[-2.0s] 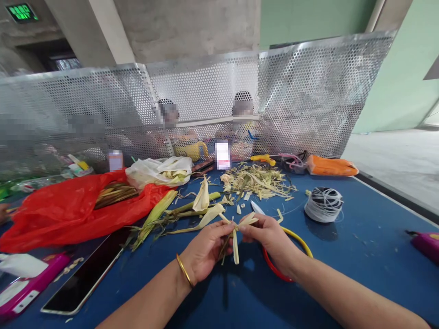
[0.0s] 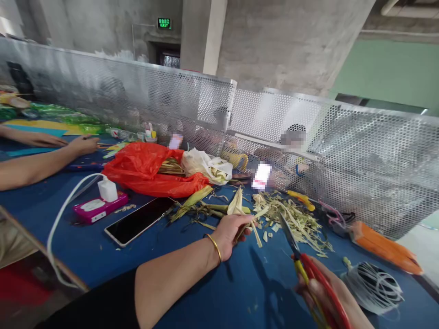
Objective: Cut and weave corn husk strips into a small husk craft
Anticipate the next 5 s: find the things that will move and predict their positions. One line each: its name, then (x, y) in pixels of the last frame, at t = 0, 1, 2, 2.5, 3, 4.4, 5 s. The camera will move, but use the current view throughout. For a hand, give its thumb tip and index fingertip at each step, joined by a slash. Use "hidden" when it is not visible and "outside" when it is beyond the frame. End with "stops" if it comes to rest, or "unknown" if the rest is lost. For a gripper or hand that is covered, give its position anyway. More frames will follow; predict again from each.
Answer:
red and yellow scissors: (302, 265) (290, 280) (301, 275) (300, 279) (295, 283) stops
small woven husk craft: (252, 222) (259, 237) (263, 243) (260, 242) (260, 250) (257, 225) (259, 229)
left hand: (256, 217)/(256, 221) (265, 234)/(262, 238) (270, 236)/(271, 245) (266, 237)/(271, 246) (266, 247)/(274, 258) (256, 220)/(256, 218) (258, 223)/(258, 222)
right hand: (303, 277)/(291, 259) (280, 289)/(274, 266) (296, 286)/(287, 260) (292, 290)/(284, 260) (288, 297)/(277, 273) (289, 296)/(283, 266) (289, 290)/(281, 266)

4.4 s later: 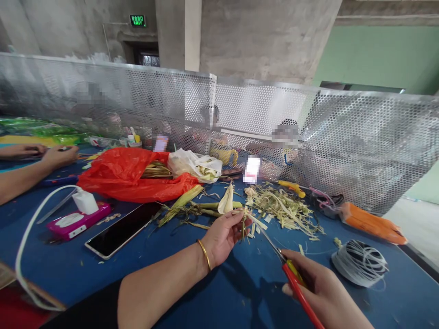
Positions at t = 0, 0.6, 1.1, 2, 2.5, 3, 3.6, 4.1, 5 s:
red and yellow scissors: (288, 267) (288, 268) (291, 262) (274, 285) (274, 285) (274, 285) (274, 285) (274, 285) (272, 281)
small woven husk craft: (246, 218) (248, 222) (247, 222) (255, 231) (257, 234) (269, 225) (271, 222) (258, 237) hidden
left hand: (245, 214)/(244, 211) (247, 217)/(247, 215) (245, 216)/(247, 215) (255, 222)/(254, 226) (262, 235)/(258, 239) (273, 212)/(270, 227) (272, 210)/(264, 217) (267, 203)/(263, 215) (252, 205)/(260, 201)
right hand: (280, 284)/(274, 256) (279, 278)/(272, 256) (282, 267)/(281, 247) (254, 240)/(258, 254) (256, 244)/(258, 263) (271, 233)/(270, 250) (281, 222)/(278, 241) (268, 260)/(272, 270) (307, 303)/(273, 264)

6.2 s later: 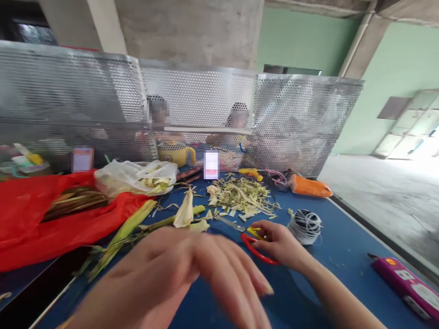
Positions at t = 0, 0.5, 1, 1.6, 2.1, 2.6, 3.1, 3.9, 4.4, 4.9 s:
red and yellow scissors: (248, 236) (245, 243) (254, 230) (268, 212) (272, 204) (285, 201) (278, 204) (245, 242) (248, 258) (248, 258)
long narrow corn husk leaf: (197, 227) (197, 227) (197, 227) (197, 227) (197, 227) hidden hidden (211, 240) (223, 257) (236, 241)
small husk trimmings: (241, 218) hidden hidden (255, 211) (242, 211) (257, 213) (246, 207) hidden hidden hidden
right hand: (255, 242)/(250, 228) (251, 252)/(247, 237) (253, 234)/(252, 220) (269, 217)/(268, 208) (275, 214)/(273, 205) (287, 208)/(285, 200) (279, 211)/(279, 201) (245, 232)/(242, 231) (239, 233)/(245, 237) (260, 217)/(263, 222)

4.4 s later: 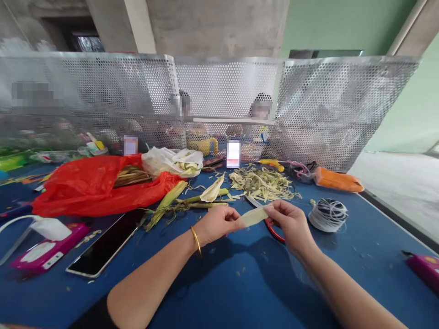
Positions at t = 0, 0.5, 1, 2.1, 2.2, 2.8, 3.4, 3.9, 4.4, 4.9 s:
red and yellow scissors: (270, 224) (270, 224) (270, 224) (277, 208) (277, 207) (287, 207) (277, 216) (275, 232) (268, 239) (268, 239)
long narrow corn husk leaf: (252, 217) (263, 205) (253, 219) (237, 185) (239, 179) (256, 183) (253, 201) (244, 211) (235, 216) (256, 240)
left hand: (246, 225)/(240, 227) (233, 212)/(231, 221) (253, 221)/(251, 227) (243, 184)/(239, 193) (246, 180)/(240, 189) (263, 181)/(253, 189) (260, 190)/(261, 188) (245, 199)/(239, 200) (232, 191)/(229, 197) (259, 216)/(257, 221)
right hand: (264, 206)/(268, 212) (283, 196)/(286, 202) (259, 210)/(256, 217) (268, 214)/(265, 202) (269, 213)/(266, 206) (273, 207)/(273, 212) (279, 217)/(273, 209) (272, 219)/(274, 229) (237, 230)/(241, 232) (255, 210)/(258, 213)

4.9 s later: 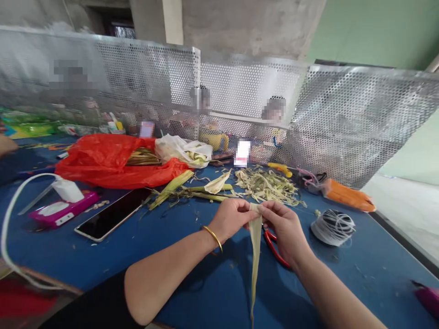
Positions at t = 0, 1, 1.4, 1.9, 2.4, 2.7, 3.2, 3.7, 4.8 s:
long narrow corn husk leaf: (255, 236) (252, 238) (251, 238) (245, 237) (246, 228) (245, 228) (250, 222) (248, 220) hidden
left hand: (261, 213)/(258, 218) (255, 210)/(255, 220) (254, 207)/(255, 214) (251, 205)/(250, 213) (250, 206)/(248, 214) (250, 202)/(249, 213) (257, 210)/(254, 218) (255, 205)/(251, 215) (237, 192)/(235, 200)
right hand: (258, 206)/(260, 211) (257, 208)/(259, 216) (254, 208)/(257, 212) (250, 211)/(254, 215) (258, 208)/(261, 212) (249, 212)/(250, 217) (257, 207)/(259, 215) (252, 210)/(257, 221) unknown

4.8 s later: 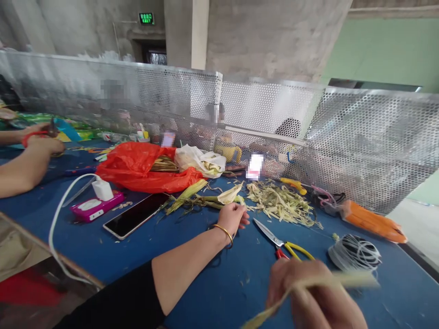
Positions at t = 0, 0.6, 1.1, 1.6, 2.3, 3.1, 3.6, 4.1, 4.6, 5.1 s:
long narrow corn husk leaf: hidden (275, 224) (260, 228) (227, 188) (229, 188) (247, 212) (242, 205) (250, 214) (259, 224) (253, 217)
pale cone-shaped husk bunch: (230, 195) (230, 195) (230, 195) (235, 190) (247, 191) (275, 212) (262, 206) (232, 193) (228, 192) (228, 192)
broad pale corn husk leaf: hidden hidden hidden hidden hidden hidden (292, 225) (278, 234) (279, 222) (274, 219)
left hand: (250, 205)/(247, 213) (269, 220)/(269, 230) (268, 216)/(272, 225) (232, 192)/(228, 193) (234, 191)/(229, 199) (251, 211)/(251, 216) (244, 205)/(245, 208) (228, 181)/(223, 179) (270, 233)/(262, 235) (264, 222)/(260, 227)

